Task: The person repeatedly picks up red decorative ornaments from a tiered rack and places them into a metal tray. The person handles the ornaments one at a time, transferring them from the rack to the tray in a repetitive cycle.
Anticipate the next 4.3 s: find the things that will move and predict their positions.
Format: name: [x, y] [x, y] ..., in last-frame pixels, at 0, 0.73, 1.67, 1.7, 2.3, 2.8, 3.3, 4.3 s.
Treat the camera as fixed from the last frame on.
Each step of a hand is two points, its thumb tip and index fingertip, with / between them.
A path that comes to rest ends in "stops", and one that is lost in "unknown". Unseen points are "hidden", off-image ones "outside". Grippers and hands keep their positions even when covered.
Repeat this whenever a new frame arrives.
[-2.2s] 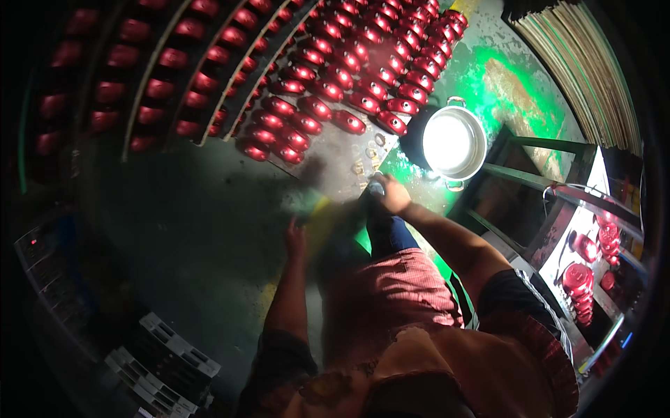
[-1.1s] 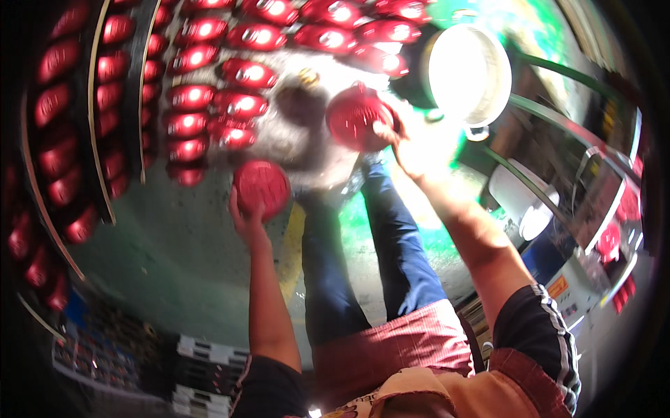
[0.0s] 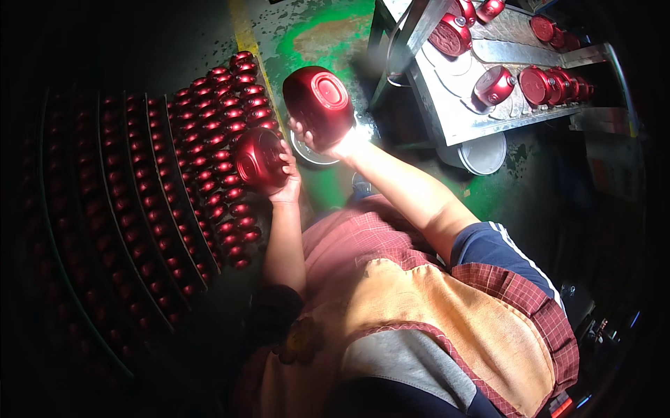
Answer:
red round flask ornament: [261, 161] [279, 184] [541, 20] [538, 16] [528, 7] [560, 20] stops
red round flask ornament: [318, 107] [500, 170] [569, 87] [572, 87] [578, 86] [578, 86] [578, 86] hidden
red round flask ornament: [494, 86] [494, 86] [494, 86] [494, 86] [494, 86] [534, 71] [577, 79] hidden
red round flask ornament: [450, 34] [450, 34] [450, 34] [450, 34] [450, 34] [558, 95] [586, 79] hidden
left hand: [246, 166]/[275, 137] [260, 177]/[276, 167] [527, 2]/outside outside [517, 4]/outside [570, 101]/[571, 91] [586, 103]/[584, 90] [588, 185]/[582, 185]
right hand: [328, 92]/[294, 100] [525, 166]/[518, 148] [566, 94]/[574, 80] [570, 94]/[578, 82] [573, 137]/[580, 126] [556, 83]/[563, 73] [580, 91]/[585, 86] [586, 152]/[588, 156]

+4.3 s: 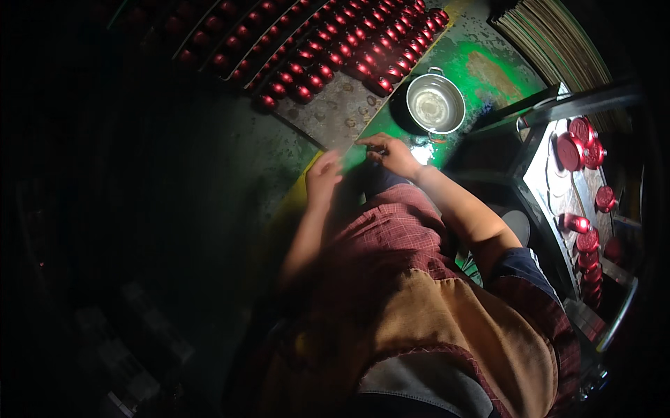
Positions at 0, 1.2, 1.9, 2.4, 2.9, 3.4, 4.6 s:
red round flask ornament: [268, 101] [296, 99] [332, 81] [393, 27] [395, 15] [406, 45] hidden
red round flask ornament: [301, 93] [320, 89] [372, 82] [437, 39] [427, 8] [560, 92] hidden
left hand: [336, 162]/[334, 149] [305, 112]/[296, 106] [317, 86]/[332, 84] [395, 42]/[417, 45] [402, 29]/[421, 32] [405, 36]/[422, 49] unknown
right hand: [370, 155]/[358, 141] [323, 106]/[318, 98] [388, 107]/[399, 110] [456, 57]/[444, 49] [455, 27]/[440, 15] [576, 135]/[599, 147] unknown

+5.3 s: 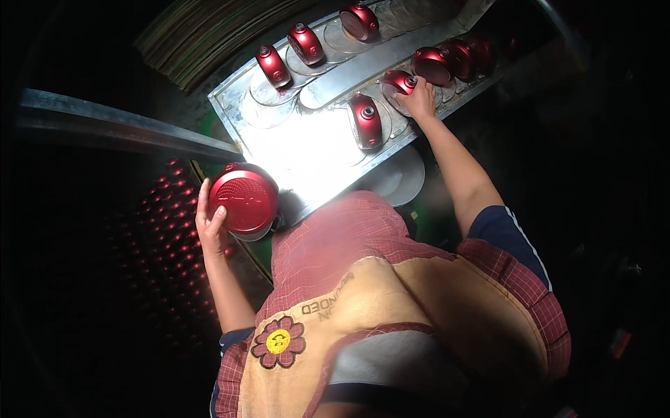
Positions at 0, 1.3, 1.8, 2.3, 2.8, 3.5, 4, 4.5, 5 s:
red round flask ornament: [243, 200] [309, 99] [309, 99] hidden hidden hidden hidden hidden hidden
red round flask ornament: [400, 86] [432, 58] hidden hidden hidden hidden hidden hidden hidden
red round flask ornament: [365, 120] [408, 76] [443, 53] hidden hidden hidden hidden hidden hidden
red round flask ornament: hidden hidden [240, 283] [240, 283] [240, 281] [222, 283] [182, 248] [179, 242] [215, 244]
red round flask ornament: hidden hidden [249, 232] [249, 232] [246, 232] [223, 240] [171, 216] [174, 212] [282, 197]
left hand: [226, 208]/[213, 181] [334, 207]/[336, 200] [292, 274]/[290, 266] [256, 290]/[246, 292] [246, 279]/[238, 286] [219, 296]/[221, 280] [183, 249]/[187, 231] [183, 239]/[187, 223] [199, 241]/[207, 224]
right hand: [397, 95]/[417, 75] [407, 91]/[426, 75] [441, 100]/[453, 85] [264, 243]/[249, 238] [255, 235]/[243, 233] [229, 230]/[232, 219] [172, 209]/[167, 210] [179, 196]/[171, 209] [295, 180]/[307, 145]

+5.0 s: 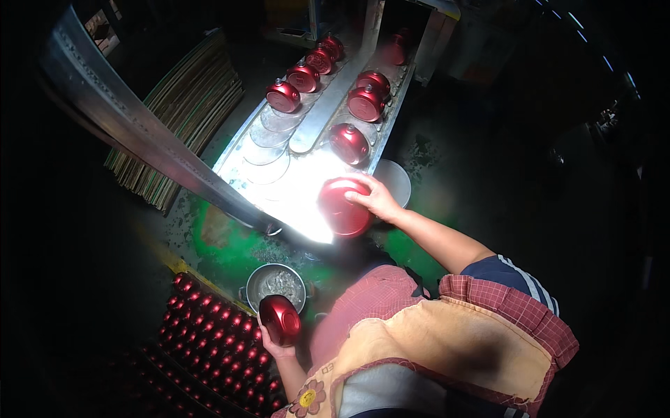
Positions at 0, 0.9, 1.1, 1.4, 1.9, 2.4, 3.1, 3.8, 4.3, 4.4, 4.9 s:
red round flask ornament: [280, 319] [333, 143] [351, 133] [356, 119] [362, 87] [362, 87] hidden hidden hidden hidden hidden
red round flask ornament: [345, 206] [339, 118] [350, 101] [357, 85] [373, 67] [373, 67] hidden hidden hidden hidden hidden
red round flask ornament: [280, 389] [280, 389] [280, 389] [280, 389] [280, 389] [280, 389] [294, 384] [334, 385] [297, 363] [265, 354] [243, 350]
red round flask ornament: [268, 360] [268, 360] [268, 360] [268, 360] [268, 360] [268, 360] [268, 360] [292, 355] [286, 310] [262, 297] [231, 291]
left hand: [259, 328]/[259, 312] [340, 155]/[337, 142] [344, 137]/[345, 126] [352, 121]/[342, 111] [367, 137]/[362, 135] [338, 340]/[330, 337] [297, 380]/[288, 388] [325, 394]/[318, 398] [280, 397]/[271, 376] [249, 380]/[247, 352] [230, 354]/[228, 325]
right hand: [346, 197]/[342, 179] [343, 137]/[327, 124] [349, 121]/[337, 105] [356, 106]/[345, 89] [376, 90]/[372, 82] [334, 248]/[319, 253] [293, 350]/[282, 362] [284, 355]/[279, 354] [270, 299]/[261, 306] [249, 290]/[235, 311] [216, 287]/[202, 305]

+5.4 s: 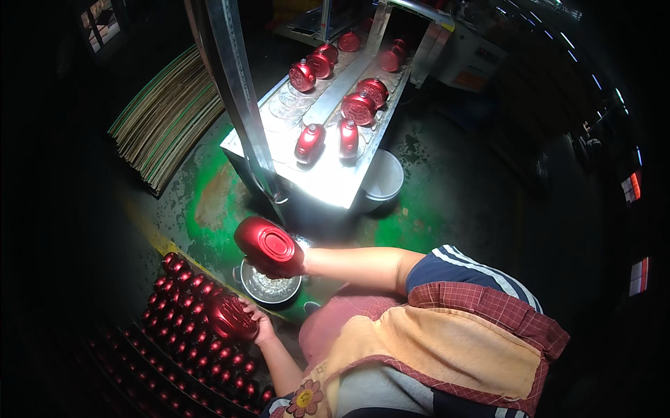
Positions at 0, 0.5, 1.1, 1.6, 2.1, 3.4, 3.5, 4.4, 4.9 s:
red round flask ornament: [232, 318] [287, 294] [352, 183] [367, 142] [366, 108] [310, 138] [307, 143] [328, 118] [345, 95]
red round flask ornament: [268, 248] [435, 100] [392, 54] [395, 44] hidden hidden hidden hidden hidden
red round flask ornament: [309, 142] [309, 142] [309, 142] [309, 142] [364, 88] [349, 95] [346, 98] [347, 94] [367, 82]
left hand: [231, 321]/[234, 298] [266, 301]/[267, 288] [330, 185]/[303, 193] [345, 154]/[325, 149] [346, 118]/[318, 116] [312, 157]/[312, 142] [312, 158]/[312, 145] [333, 117]/[326, 107] [350, 176]/[351, 167]
right hand: [263, 233]/[248, 247] [443, 88]/[444, 85] [388, 58]/[386, 48] [394, 62]/[389, 52] [373, 87]/[373, 70] [353, 107]/[355, 88] [351, 108]/[354, 89] [346, 106]/[363, 89] [361, 158]/[368, 139]

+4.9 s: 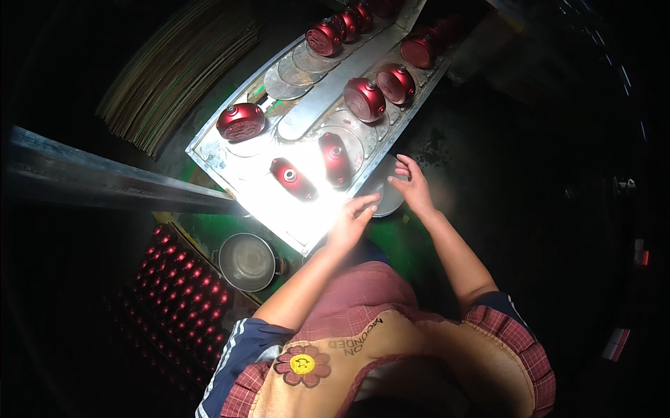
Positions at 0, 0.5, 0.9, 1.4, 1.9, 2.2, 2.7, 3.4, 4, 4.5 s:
red round flask ornament: [364, 99] [364, 99] [364, 99] [364, 99] [364, 99] [408, 48] [410, 52] hidden hidden hidden
red round flask ornament: [334, 159] [341, 130] [343, 117] [362, 106] [374, 85] [393, 78] [393, 78] hidden hidden hidden
red round flask ornament: [293, 179] [293, 179] [293, 179] [366, 122] [372, 109] [384, 99] [399, 71] hidden hidden hidden
left hand: [373, 208]/[375, 195] [276, 303]/[276, 297] [279, 321]/[277, 317] [352, 146]/[337, 125] [357, 121]/[357, 113] [372, 109]/[373, 101] [398, 121]/[395, 111] [338, 337]/[330, 330] [303, 413]/[299, 413] [254, 404]/[252, 404]
right hand: [387, 179]/[398, 155] [327, 137]/[343, 114] [339, 130]/[351, 102] [372, 106]/[383, 83] [368, 91]/[378, 80] [394, 62]/[410, 54] [404, 64]/[415, 57] [325, 163]/[313, 153] [256, 365]/[246, 368] [248, 386]/[236, 388]

